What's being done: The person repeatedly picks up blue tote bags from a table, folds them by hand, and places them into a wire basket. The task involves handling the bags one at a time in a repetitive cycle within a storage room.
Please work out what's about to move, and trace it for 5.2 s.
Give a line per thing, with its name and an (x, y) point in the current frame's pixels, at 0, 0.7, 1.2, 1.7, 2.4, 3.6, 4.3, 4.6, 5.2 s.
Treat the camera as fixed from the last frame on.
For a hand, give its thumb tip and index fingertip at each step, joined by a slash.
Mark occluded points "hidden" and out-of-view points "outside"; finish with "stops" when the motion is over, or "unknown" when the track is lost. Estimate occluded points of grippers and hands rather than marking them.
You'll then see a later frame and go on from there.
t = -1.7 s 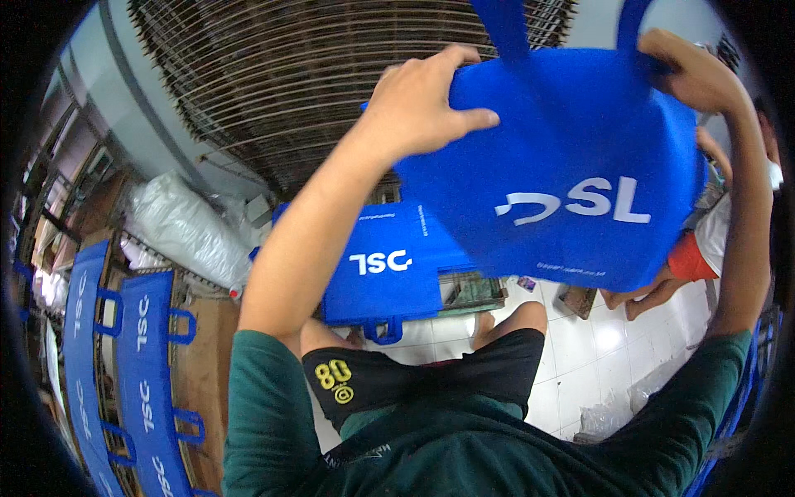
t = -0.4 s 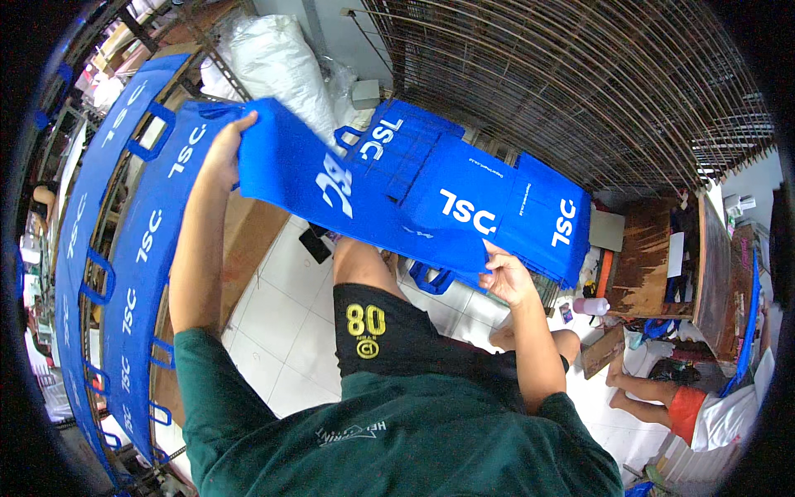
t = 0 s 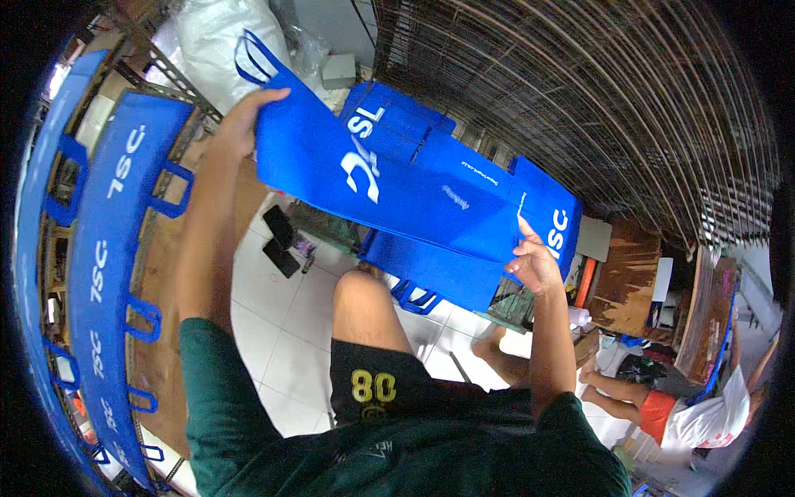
blue DSL tote bag: (379, 184) (376, 148) (377, 153) (388, 142) stops
metal wire drying rack: hidden hidden hidden hidden (598, 122) (441, 212) (468, 220) stops
left hand: (283, 91)/(293, 96) (297, 128)/(296, 109) (292, 125)/(293, 117) (320, 147)/(314, 130) (380, 294)/(365, 276) (368, 301)/(368, 294) (385, 293)/(383, 289) (414, 312)/(414, 301) (456, 343)/(451, 325)
right hand: (515, 249)/(510, 214) (418, 215)/(432, 203) (410, 222)/(420, 219) (412, 225)/(416, 222) (558, 192)/(575, 185) (456, 316)/(466, 300) (525, 324)/(532, 316) (556, 360)/(564, 352) (546, 360)/(552, 354)

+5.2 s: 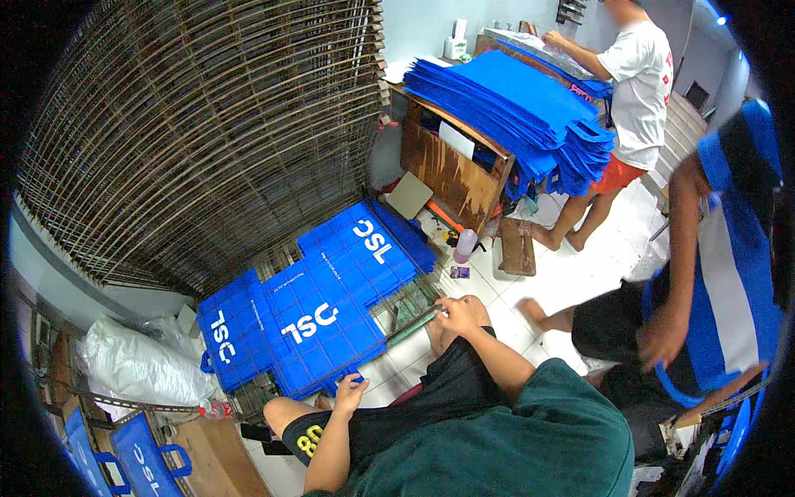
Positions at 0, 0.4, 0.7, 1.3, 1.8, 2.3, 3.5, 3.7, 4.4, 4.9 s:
blue DSL tote bag: hidden hidden hidden (558, 66) (558, 66) (492, 102) (300, 371) (287, 354) (307, 327) (310, 324)
left hand: (369, 382)/(360, 376) (371, 384)/(363, 378) (374, 385)/(362, 378) (361, 404)/(352, 395) (344, 405)/(338, 400) (374, 332)/(364, 323) (247, 389)/(244, 366) (243, 392)/(236, 365) (285, 387)/(275, 380) (287, 388)/(278, 383)
right hand: (437, 312)/(437, 303) (436, 313)/(437, 304) (439, 307)/(438, 297) (571, 122)/(567, 122) (609, 112)/(582, 122) (555, 101)/(556, 90) (389, 313)/(371, 290) (368, 303)/(355, 278) (378, 323)/(377, 300) (387, 322)/(384, 311)

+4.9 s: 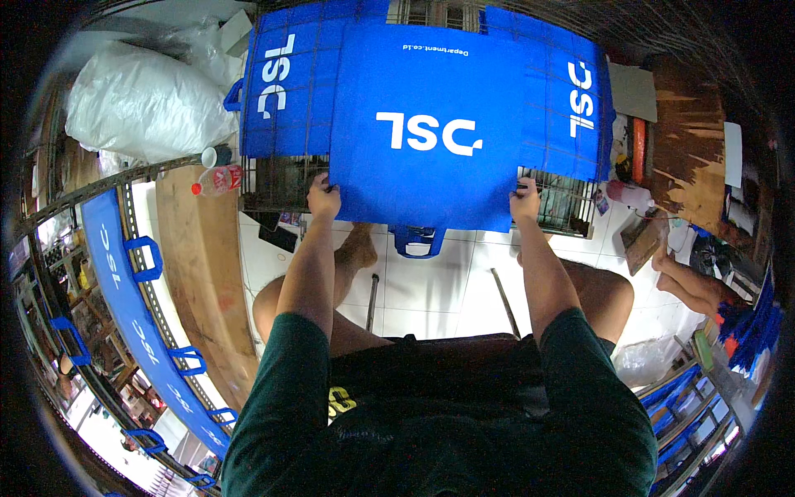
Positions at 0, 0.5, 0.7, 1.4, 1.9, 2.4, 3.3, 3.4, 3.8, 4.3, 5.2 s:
blue DSL tote bag: hidden hidden hidden hidden hidden hidden hidden hidden hidden (650, 467) (250, 389)
left hand: (335, 188)/(326, 175) (335, 187)/(327, 175) (336, 188)/(329, 175) (331, 182)/(311, 168) (466, 227)/(467, 191) (436, 312)/(433, 293) (438, 311)/(431, 298) (452, 317)/(444, 302) (633, 453)/(696, 442) unknown
right hand: (513, 194)/(521, 181) (514, 194)/(520, 183) (515, 193)/(521, 182) (516, 195)/(524, 186) (584, 217)/(594, 205) unknown

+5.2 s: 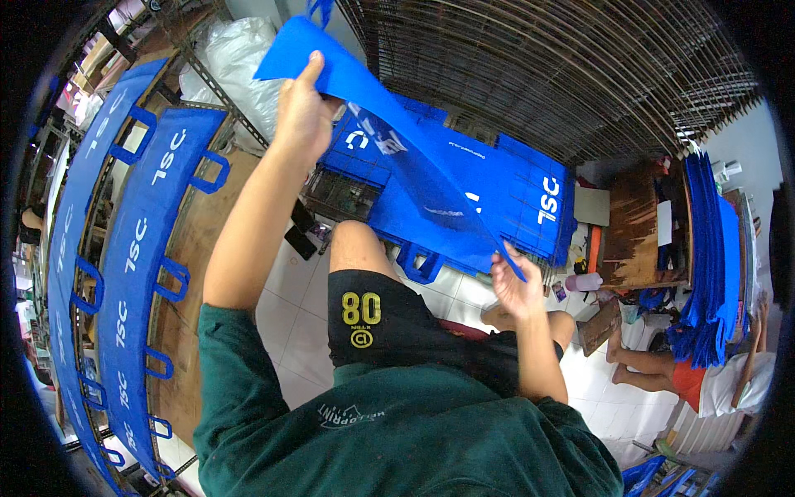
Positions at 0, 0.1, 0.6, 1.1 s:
blue DSL tote bag: (397, 149) (365, 134) (365, 85) (373, 125)
left hand: (318, 50)/(327, 51) (289, 64)/(298, 65) (295, 48)/(305, 48) (311, 136)/(311, 136)
right hand: (518, 253)/(502, 239) (503, 218)/(501, 199) (462, 100)/(459, 88) (418, 169)/(432, 160)

